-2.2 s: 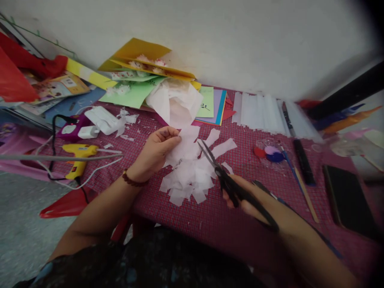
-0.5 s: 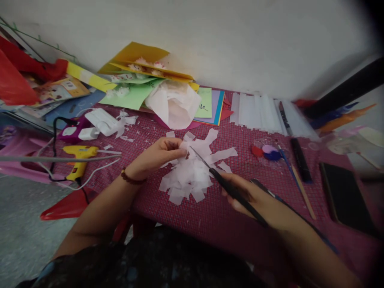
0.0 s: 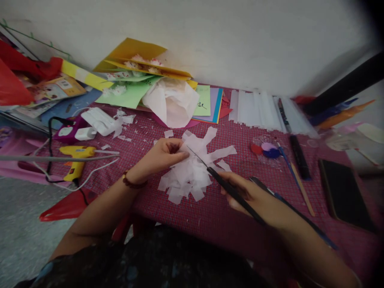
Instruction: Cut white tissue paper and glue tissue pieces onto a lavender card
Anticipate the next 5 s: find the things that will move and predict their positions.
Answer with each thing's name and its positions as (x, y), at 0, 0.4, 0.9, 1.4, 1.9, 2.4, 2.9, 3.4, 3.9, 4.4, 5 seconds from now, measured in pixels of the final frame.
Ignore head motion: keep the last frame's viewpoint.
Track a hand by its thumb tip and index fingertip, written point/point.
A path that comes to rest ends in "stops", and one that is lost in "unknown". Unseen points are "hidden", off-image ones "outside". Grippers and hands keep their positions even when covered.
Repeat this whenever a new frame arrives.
white tissue paper strip: (190, 145) (180, 134) (185, 134) (190, 147) (190, 149) (184, 135) (191, 149) (190, 151) (183, 146) (186, 140) (177, 139)
left hand: (190, 154)/(183, 159) (182, 140)/(182, 141) (183, 144)/(183, 146) (191, 157)/(189, 159) (191, 160)/(186, 161) (184, 143)/(181, 147) (192, 156)/(186, 156) (193, 161)/(184, 160) (184, 149)/(184, 148) (186, 149)/(184, 138) (181, 139)/(175, 141)
right hand: (222, 203)/(211, 178) (241, 187)/(215, 185) (231, 199)/(216, 178) (222, 203)/(211, 179) (219, 195)/(211, 180) (225, 198)/(214, 176) (219, 202)/(209, 179) (216, 198)/(210, 176) (220, 194)/(214, 172) (220, 198)/(213, 173) (216, 197)/(209, 175)

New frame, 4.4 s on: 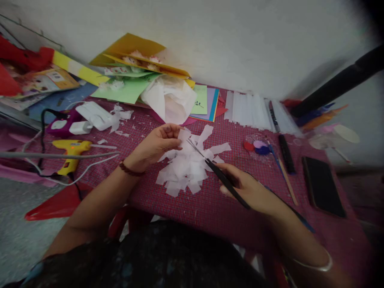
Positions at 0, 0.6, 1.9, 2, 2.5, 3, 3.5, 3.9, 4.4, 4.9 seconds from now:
black-handled scissors: (211, 164) (206, 164) (204, 163) (202, 165) (203, 164) (207, 162) (215, 159) (234, 150) (245, 146) (235, 146)
white tissue paper strip: (184, 135) (175, 134) (184, 137) (184, 138) (184, 135) (181, 138) hidden hidden hidden hidden
left hand: (184, 143)/(182, 133) (179, 134)/(173, 135) (185, 139)/(182, 131) (186, 139)/(182, 131) (190, 142)/(186, 134) (181, 144)/(185, 135) (179, 132)/(177, 135) (140, 133)/(132, 143) (218, 162)/(225, 151) (195, 132)/(190, 131)
right hand: (215, 189)/(209, 167) (212, 188)/(205, 169) (208, 187)/(203, 171) (206, 189)/(202, 173) (206, 185)/(204, 177) (216, 180)/(212, 175) (235, 185)/(211, 170) (249, 167)/(232, 162) (249, 162)/(245, 159) (243, 166)/(238, 160)

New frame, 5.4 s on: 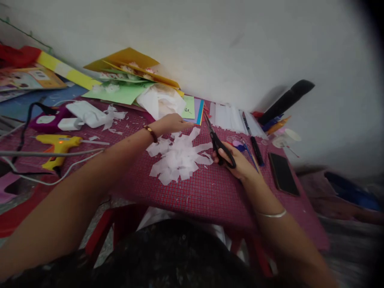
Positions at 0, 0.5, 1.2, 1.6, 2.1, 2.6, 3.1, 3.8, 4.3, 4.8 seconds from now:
black-handled scissors: (214, 138) (219, 141) (196, 148) (195, 147) (196, 147) (202, 145) (195, 151) (202, 144) (195, 151) (196, 152)
white tissue paper strip: (194, 133) (190, 117) (184, 130) (186, 130) (182, 134) (178, 124) (185, 136) (179, 128) (185, 135) (182, 135)
left hand: (191, 127)/(179, 133) (188, 115)/(189, 113) (181, 131)/(174, 134) (182, 132)/(176, 135) (181, 137)/(177, 137) (176, 125)/(171, 127) (184, 137)/(178, 141) (176, 132)/(172, 134) (183, 138)/(177, 143) (180, 137)/(173, 142)
right hand: (218, 150)/(215, 147) (227, 160)/(217, 147) (200, 168)/(193, 152) (200, 166)/(193, 152) (201, 162)/(195, 153) (210, 165)/(200, 152) (200, 170)/(193, 155) (208, 161)/(199, 153) (200, 169)/(193, 156) (202, 166)/(195, 157)

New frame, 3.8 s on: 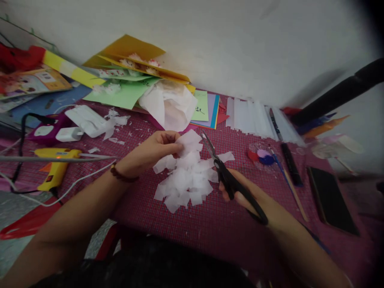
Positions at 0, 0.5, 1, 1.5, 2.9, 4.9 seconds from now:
black-handled scissors: (219, 165) (210, 173) (211, 173) (218, 172) (270, 151) (217, 172)
white tissue paper strip: (189, 140) (196, 148) (192, 148) hidden hidden hidden
white tissue paper strip: (225, 157) (225, 157) (225, 157) (225, 157) (229, 157) (199, 150)
left hand: (185, 149)/(179, 151) (194, 156)/(187, 161) (191, 154)/(181, 160) (193, 164)/(200, 151) (222, 161)/(222, 160) (195, 158)/(202, 130)
right hand: (229, 194)/(215, 175) (217, 204)/(206, 178) (219, 199)/(209, 178) (247, 201)/(218, 189) (299, 175)/(259, 160) (223, 201)/(214, 171)

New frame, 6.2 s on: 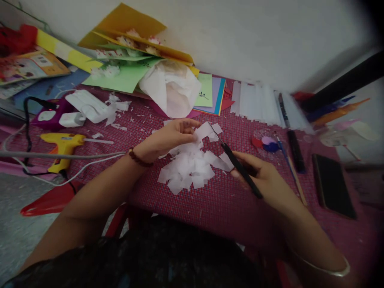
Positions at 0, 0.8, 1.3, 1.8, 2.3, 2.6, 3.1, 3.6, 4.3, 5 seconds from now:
black-handled scissors: (227, 150) (223, 156) (223, 159) (224, 156) (228, 153) (220, 159) (220, 160) (229, 152) (219, 161) (290, 135)
white tissue paper strip: (203, 131) (207, 131) (209, 135) (207, 136) (196, 117) (205, 134) (201, 135) (197, 127) (200, 137) (193, 127)
left hand: (200, 141)/(204, 131) (204, 137)/(198, 141) (207, 139)/(199, 145) (203, 145)/(197, 146) (196, 123)/(191, 127) (204, 139)/(198, 143) (202, 146)/(199, 148) (197, 133)/(194, 136) (201, 145)/(201, 149) (195, 127)/(188, 141)
right hand: (227, 171)/(224, 153) (229, 184)/(218, 159) (228, 184)/(216, 162) (228, 175)/(220, 161) (241, 192)/(225, 159) (227, 190)/(216, 162) (223, 183)/(218, 160) (233, 184)/(225, 154) (223, 185)/(216, 162) (330, 164)/(262, 147)

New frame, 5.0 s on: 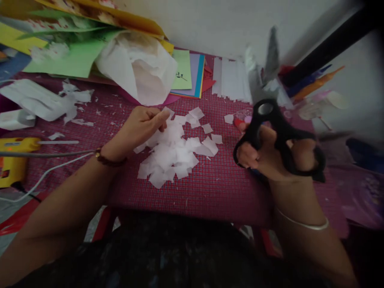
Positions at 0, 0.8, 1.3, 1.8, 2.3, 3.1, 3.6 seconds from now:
black-handled scissors: (266, 110) (288, 110) (234, 130) (203, 142) (202, 142) (210, 137) (201, 145)
short white tissue paper piece: (207, 148) (228, 146) (177, 110) (176, 112) (177, 116) (162, 103) (178, 117)
left hand: (170, 114)/(165, 130) (223, 149)/(216, 152) (177, 113)/(175, 115) (173, 125)/(180, 111) (175, 132)/(174, 135) (164, 117)/(159, 123) (178, 131)/(172, 136)
right hand: (304, 138)/(240, 128) (311, 141)/(259, 130) unknown

